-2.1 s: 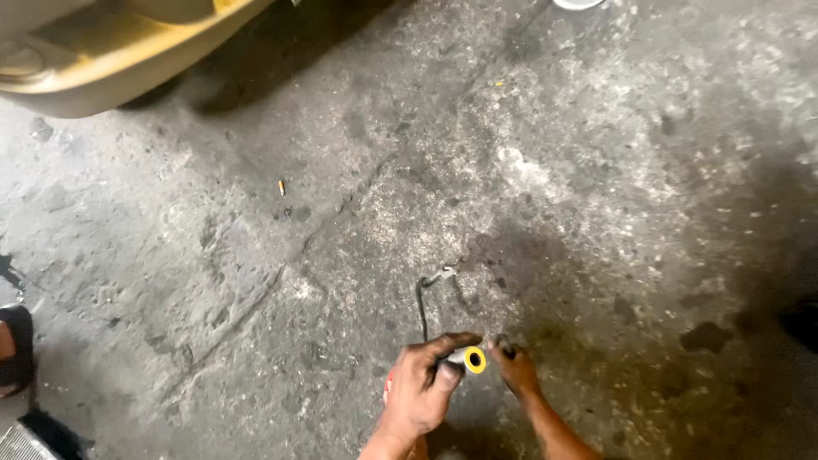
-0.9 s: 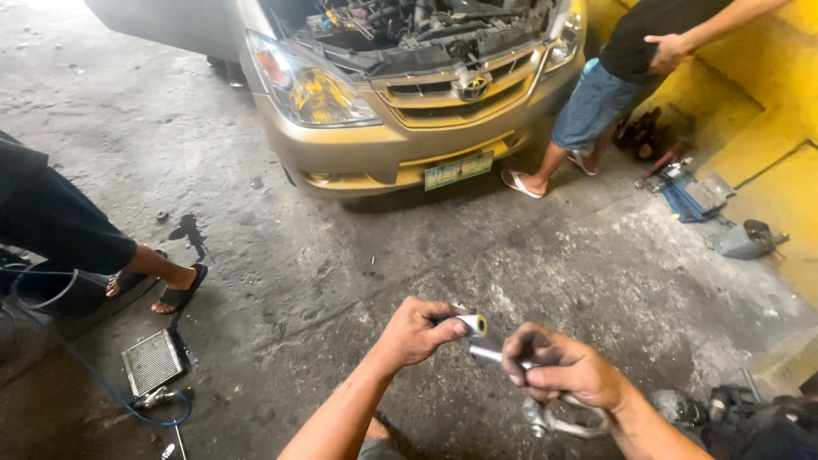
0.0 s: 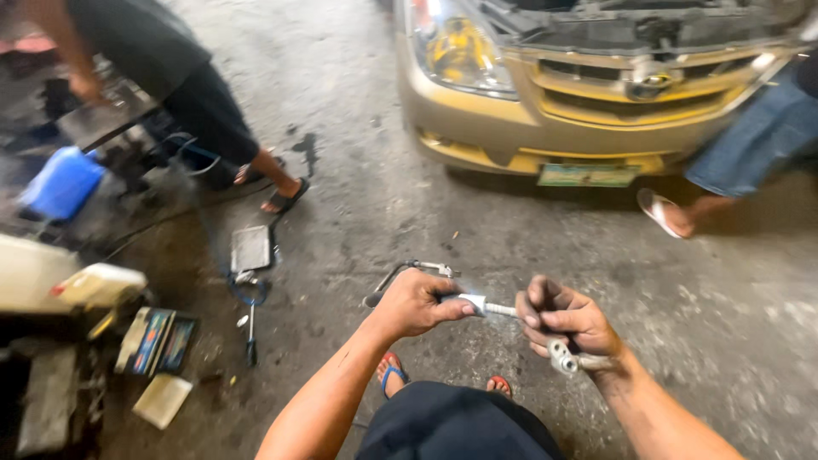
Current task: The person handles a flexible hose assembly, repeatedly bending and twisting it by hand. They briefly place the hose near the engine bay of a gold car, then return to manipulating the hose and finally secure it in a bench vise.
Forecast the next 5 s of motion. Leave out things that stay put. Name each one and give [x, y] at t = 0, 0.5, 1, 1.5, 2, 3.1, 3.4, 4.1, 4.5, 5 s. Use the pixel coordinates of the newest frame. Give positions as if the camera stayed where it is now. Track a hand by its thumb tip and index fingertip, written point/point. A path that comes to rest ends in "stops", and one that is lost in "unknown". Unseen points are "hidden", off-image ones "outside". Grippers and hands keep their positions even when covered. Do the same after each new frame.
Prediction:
black rubber hose with metal sleeves and pipe end: [390, 296] [387, 366] [395, 385] [342, 431] [399, 406] [243, 417] [363, 348] [403, 389] [418, 426] [423, 425]
bent metal pipe fitting: [560, 348] [588, 339] [602, 360] [560, 384] [465, 376] [478, 347] [473, 314] [514, 336] [558, 371] [511, 388]
left hand: [470, 314]/[466, 297] [503, 343]/[484, 321] [518, 375]/[498, 349] [478, 413]/[462, 364] [428, 403]/[430, 384] [405, 379]/[399, 342] [397, 358]/[385, 325] [441, 398]/[429, 369] [446, 447]/[423, 427] [449, 445]/[417, 432]
right hand: [548, 315]/[537, 302] [537, 326]/[529, 322] [540, 350]/[526, 349] [531, 368]/[513, 393] [503, 355]/[457, 354] [449, 338]/[447, 351] [515, 339]/[487, 317] [531, 377]/[492, 371] [577, 391]/[533, 400] [557, 389]/[484, 388]

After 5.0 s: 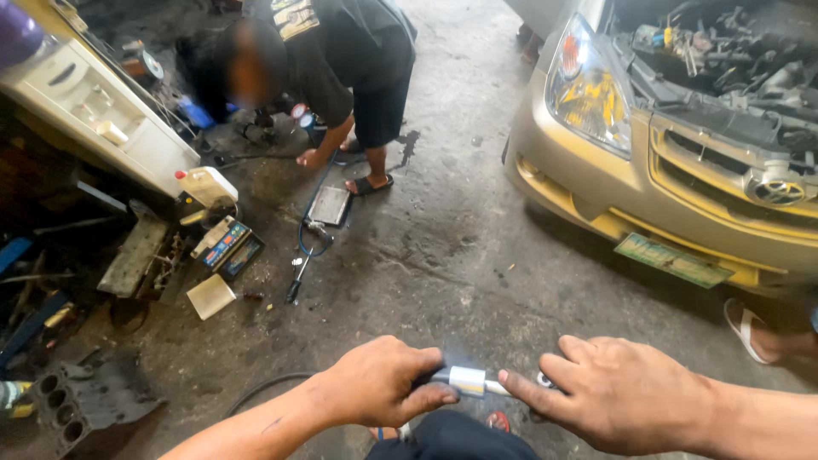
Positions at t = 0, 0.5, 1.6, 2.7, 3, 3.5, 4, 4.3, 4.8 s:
black rubber hose with metal sleeves and pipe end: [435, 377] [321, 355] [273, 359] [432, 374] [443, 388] [440, 394] [322, 350] [315, 335] [405, 346]
bent metal pipe fitting: [524, 386] [531, 409] [532, 313] [563, 363] [573, 382] [528, 406] [543, 411] [554, 423] [509, 354]
left hand: [451, 401]/[426, 383] [447, 421]/[411, 391] [434, 348]/[399, 336] [453, 395]/[430, 390] [465, 413]/[435, 405] [465, 426]/[424, 407] [470, 439]/[428, 405] [459, 436]/[423, 403] [427, 362]/[395, 357]
right hand: [567, 408]/[500, 373] [536, 413]/[501, 393] [536, 309]/[527, 275] [582, 377]/[536, 392] [595, 399]/[538, 392] [582, 436]/[530, 383] [546, 420]/[522, 401] [531, 397]/[519, 416] [529, 391]/[514, 346]

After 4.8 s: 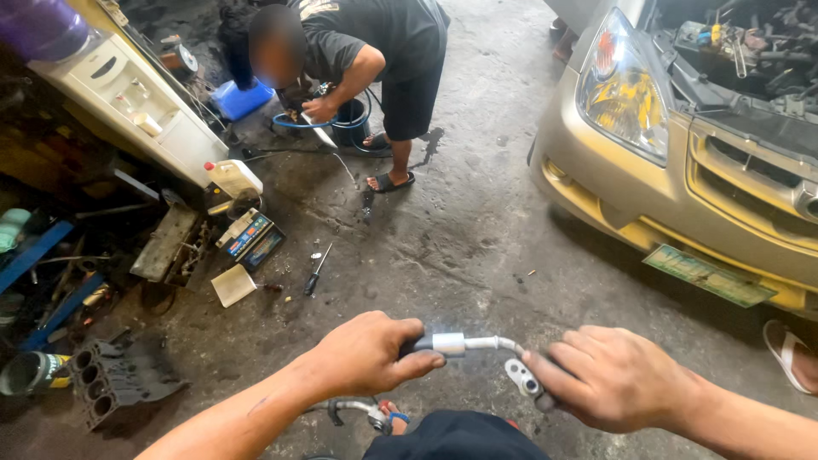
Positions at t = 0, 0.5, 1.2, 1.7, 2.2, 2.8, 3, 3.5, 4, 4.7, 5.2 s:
black rubber hose with metal sleeves and pipe end: [415, 345] [419, 339] [441, 408] [442, 388] [463, 352] [479, 397] [480, 426] [384, 356] [355, 322] [368, 343] [461, 363]
bent metal pipe fitting: [521, 360] [532, 323] [558, 412] [535, 394] [534, 361] [563, 406] [569, 443] [568, 438] [561, 415] [587, 384] [551, 381]
left hand: [437, 363]/[406, 355] [449, 362]/[413, 347] [463, 441]/[432, 418] [470, 424]/[428, 395] [489, 379]/[489, 351] [475, 404]/[477, 414] [495, 453]/[490, 453] [489, 436]/[463, 420] [489, 419]/[459, 393] [489, 368]/[494, 338] [475, 368]/[485, 358]
right hand: [540, 399]/[526, 352] [559, 355]/[553, 299] [604, 411]/[588, 384] [562, 422]/[575, 395] [545, 379]/[579, 378] [598, 444]/[611, 408] [636, 447]/[623, 407] [641, 452]/[656, 421] [574, 441]/[592, 418] [560, 346]/[571, 372] [591, 419]/[562, 384]

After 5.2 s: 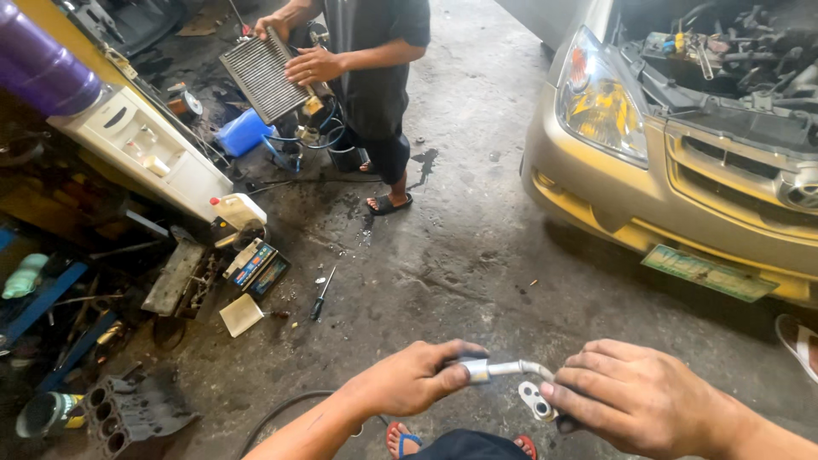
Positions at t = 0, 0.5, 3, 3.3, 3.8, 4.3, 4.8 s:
black rubber hose with metal sleeves and pipe end: [454, 368] [437, 378] outside [242, 428] [239, 373] [285, 383] [338, 327]
bent metal pipe fitting: [537, 378] [516, 369] [290, 399] [271, 360] [284, 305] [314, 284] [358, 216]
left hand: [468, 373]/[479, 364] [458, 387]/[459, 374] [271, 454]/[270, 451] [254, 416]/[256, 404] [273, 354]/[281, 343] [316, 315]/[335, 317] [352, 260]/[369, 257]
right hand: [577, 413]/[546, 380] [545, 400]/[531, 360] [282, 191]/[292, 143] [307, 257]/[304, 231] [297, 300]/[282, 270] [322, 236]/[327, 267] [365, 168]/[348, 191]

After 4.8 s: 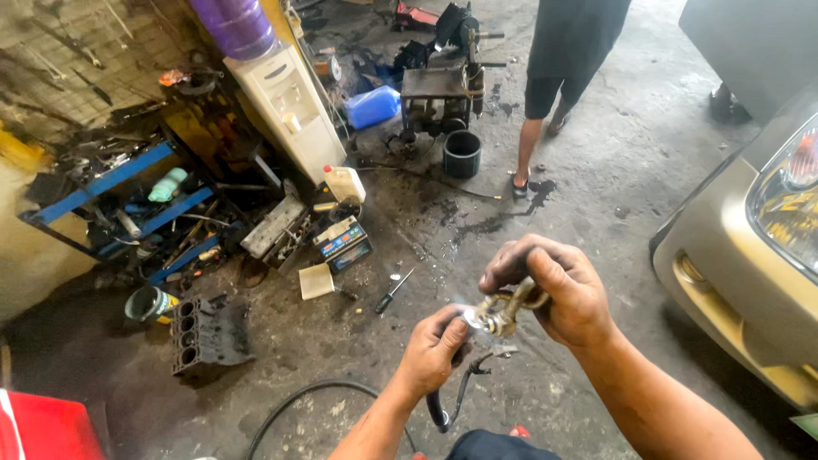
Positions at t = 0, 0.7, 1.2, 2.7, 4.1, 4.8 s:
black rubber hose with metal sleeves and pipe end: [437, 406] [414, 308] [455, 290] [407, 280] [449, 258] [474, 269]
bent metal pipe fitting: [509, 304] [551, 245] [538, 245] [498, 320] [537, 357] [429, 373]
left hand: [465, 321]/[480, 318] [508, 281]/[483, 246] [483, 297]/[476, 301] [308, 228]/[337, 225] [434, 243]/[445, 250] [468, 301]/[476, 289]
right hand: [540, 254]/[503, 267] [560, 216]/[545, 219] [538, 239]/[534, 230] [506, 286]/[482, 300] [534, 319]/[518, 308] [536, 315]/[536, 296]

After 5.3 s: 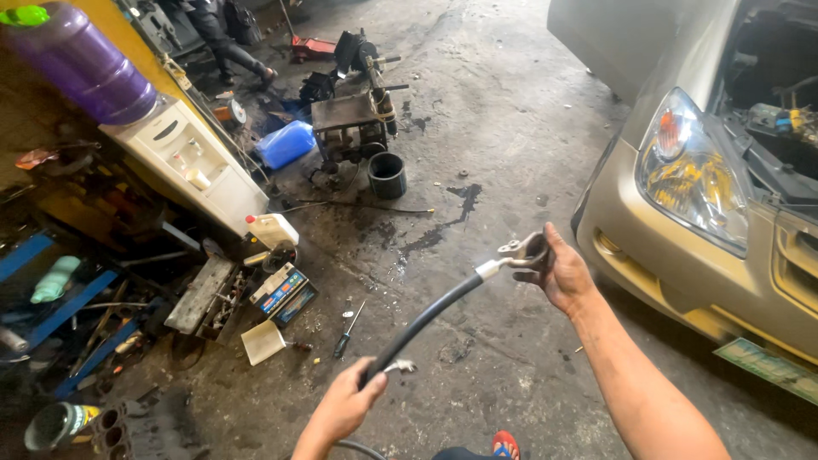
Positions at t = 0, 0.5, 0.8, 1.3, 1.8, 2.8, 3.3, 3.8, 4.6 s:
black rubber hose with metal sleeves and pipe end: [412, 330] [391, 354] [395, 412] [412, 367] [414, 342] [474, 325] [460, 358] [475, 360] [522, 348]
bent metal pipe fitting: [521, 253] [475, 281] [450, 297] [457, 287] [264, 355] [308, 289] [317, 322] [308, 337] [363, 316]
left hand: [385, 378]/[385, 368] [402, 362]/[394, 344] [441, 340]/[438, 316] [430, 326]/[425, 304] [334, 300]/[369, 319] [272, 300]/[308, 289] [260, 329]/[307, 289] [299, 363]/[305, 303] [347, 306]/[358, 309]
right hand: [549, 227]/[530, 244] [491, 257]/[483, 271] [454, 293]/[457, 296] [455, 284]/[465, 286] [448, 331]/[455, 303] [475, 337]/[477, 331] [475, 384]/[470, 368] [457, 363]/[466, 351] [441, 332]/[459, 334]

